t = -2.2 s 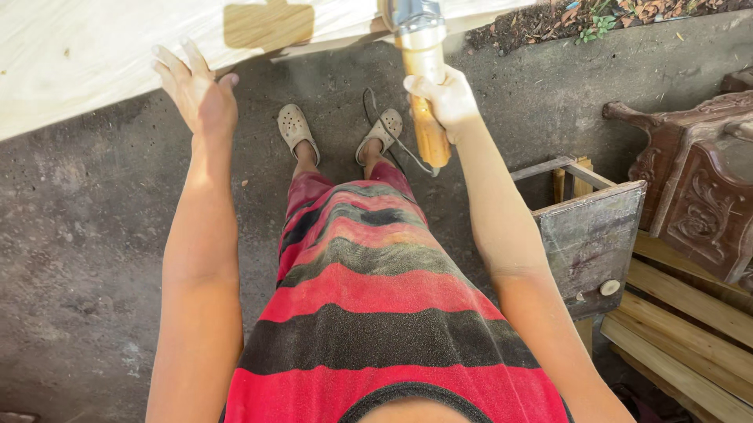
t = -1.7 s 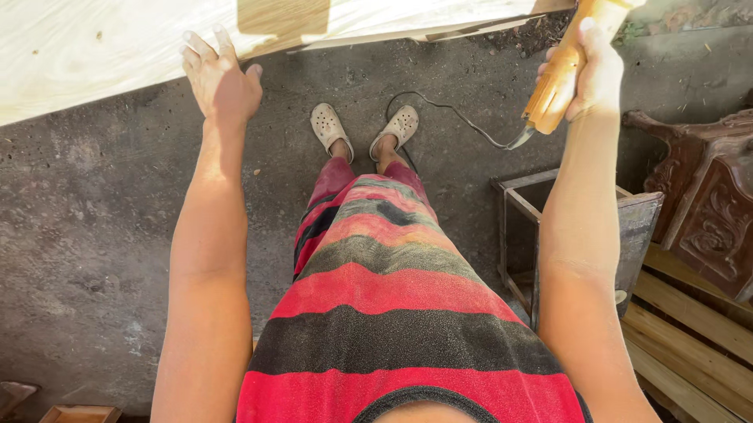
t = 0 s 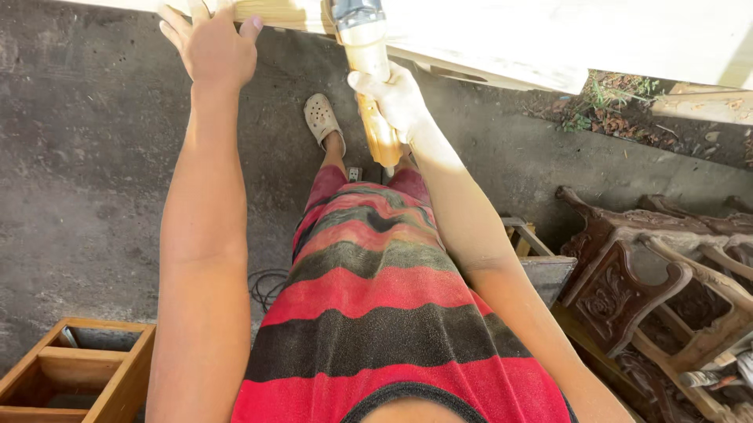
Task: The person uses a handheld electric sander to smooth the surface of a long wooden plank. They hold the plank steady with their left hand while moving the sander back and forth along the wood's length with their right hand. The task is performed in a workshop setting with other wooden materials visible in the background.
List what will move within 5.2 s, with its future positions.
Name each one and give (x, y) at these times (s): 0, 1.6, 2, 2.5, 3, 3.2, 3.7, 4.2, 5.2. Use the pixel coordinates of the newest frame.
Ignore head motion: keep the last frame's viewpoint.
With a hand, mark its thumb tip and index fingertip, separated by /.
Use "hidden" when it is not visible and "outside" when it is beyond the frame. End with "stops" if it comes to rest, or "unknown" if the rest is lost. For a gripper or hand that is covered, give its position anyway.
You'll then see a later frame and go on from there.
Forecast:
orange electric sander: (371, 73) (302, 75) (440, 98) (329, 52) (479, 92) (367, 94) (447, 93) (328, 33) (447, 49)
left hand: (253, 15)/outside (142, 41)/outside (160, 42)/outside (143, 41)/outside outside outside outside (242, 25)/outside (240, 23)/outside
right hand: (356, 73)/(361, 74) (287, 78)/(297, 81) (430, 93)/(429, 97) (314, 51)/(321, 59) (474, 89)/(469, 93) (356, 99)/(361, 99) (441, 88)/(437, 95) (309, 31)/(317, 38) (446, 42)/(438, 51)

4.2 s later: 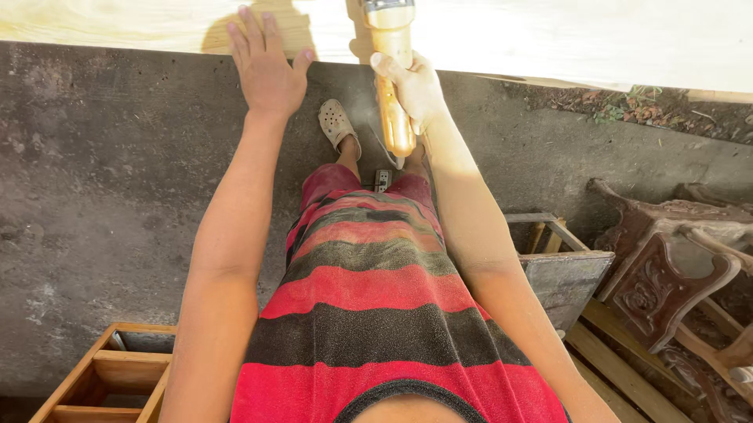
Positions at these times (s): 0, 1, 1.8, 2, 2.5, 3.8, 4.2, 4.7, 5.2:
orange electric sander: (393, 59) (503, 65) (454, 35) (523, 53) (596, 73) (578, 62) (533, 61) (310, 44) (520, 65)
left hand: (306, 53)/(260, 13) (305, 51)/outside (265, 51)/outside (264, 57)/outside (263, 52)/outside (231, 58)/outside (228, 61)/outside (232, 56)/outside (226, 53)/outside
right hand: (377, 58)/(381, 63) (504, 60)/(492, 67) (450, 18)/(445, 34) (526, 33)/(513, 48) (616, 52)/(582, 63) (594, 40)/(570, 50) (537, 47)/(521, 58) (294, 51)/(301, 44) (521, 53)/(507, 66)

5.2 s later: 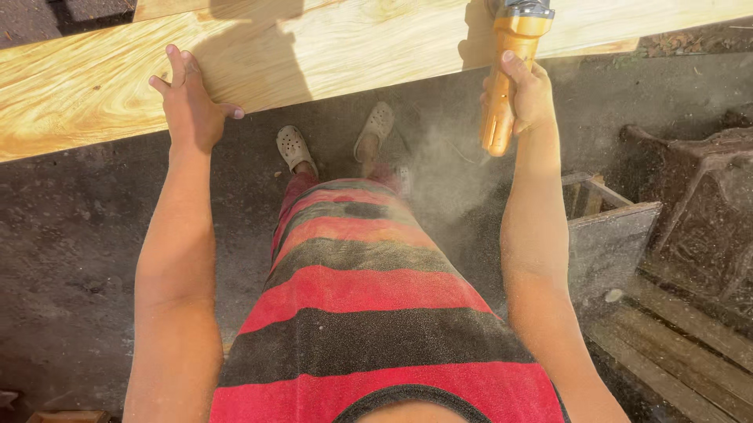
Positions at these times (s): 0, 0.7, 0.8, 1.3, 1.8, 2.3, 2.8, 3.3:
orange electric sander: (512, 61) (389, 61) (417, 48) (604, 51) (522, 74) (612, 78) (273, 140) (159, 166)
left hand: (240, 117)/(181, 55) (238, 123)/(173, 62) (238, 120)/(174, 56) (239, 117)/(174, 52) (238, 118)/(172, 53) (248, 114)/(191, 47) (98, 132)/(45, 107) outside
right hand: (510, 52)/(500, 63) (383, 68)/(381, 59) (407, 58)/(404, 51) (611, 37)/(587, 46) (512, 74)/(505, 78) (617, 68)/(594, 68) (260, 148)/(272, 145) (147, 179)/(164, 170)

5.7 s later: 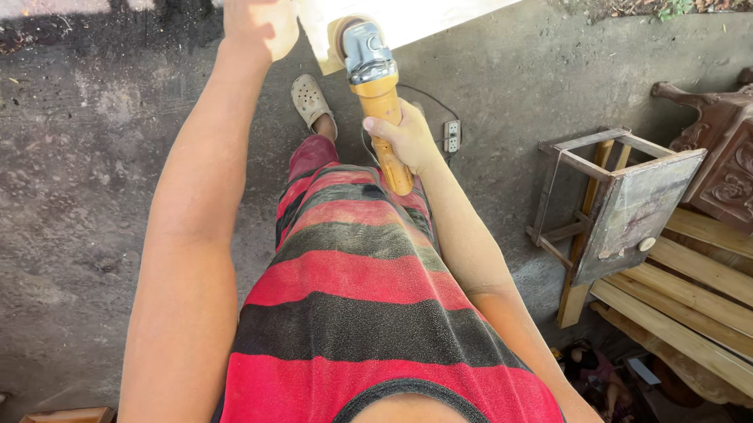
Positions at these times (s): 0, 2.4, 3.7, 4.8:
orange electric sander: (379, 103) (489, 69) (417, 81) outside
right hand: (369, 121)/(373, 111) (479, 85)/(477, 81) (413, 104)/(416, 87) outside

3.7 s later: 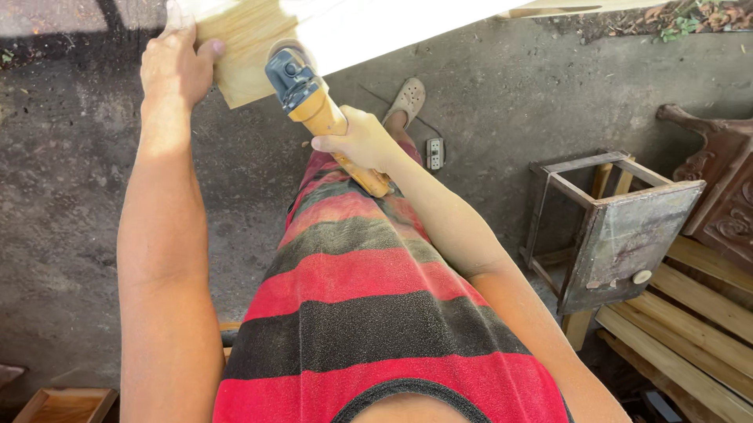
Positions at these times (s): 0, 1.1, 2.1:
orange electric sander: (325, 121) outside outside
left hand: (217, 45)/(192, 29) (311, 70)/outside (310, 75)/(237, 3)
right hand: (317, 144)/(329, 125) outside outside

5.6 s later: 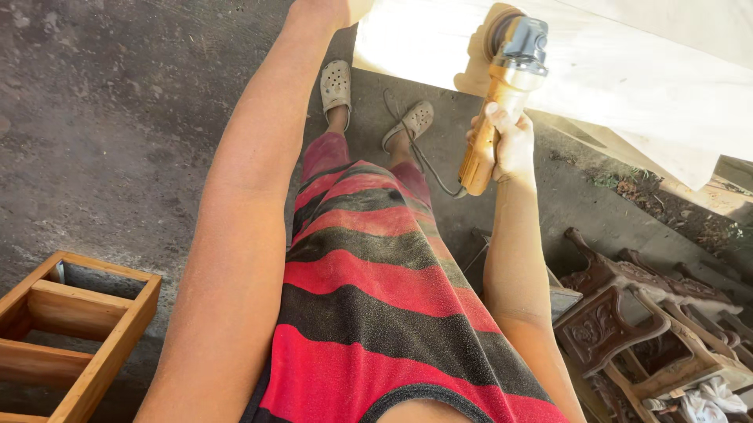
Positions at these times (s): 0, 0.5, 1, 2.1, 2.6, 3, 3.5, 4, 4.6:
orange electric sander: (502, 103) (567, 134) (408, 83) (561, 83) (480, 77) (415, 47) (532, 76) (608, 111) (394, 41)
right hand: (494, 104)/(489, 107) (560, 136)/(549, 134) (397, 97)/(400, 92) (553, 82)/(543, 86) (472, 82)/(465, 85) (397, 49)/(401, 52) (524, 71)/(517, 78) (611, 107)/(589, 109) (379, 48)/(381, 43)

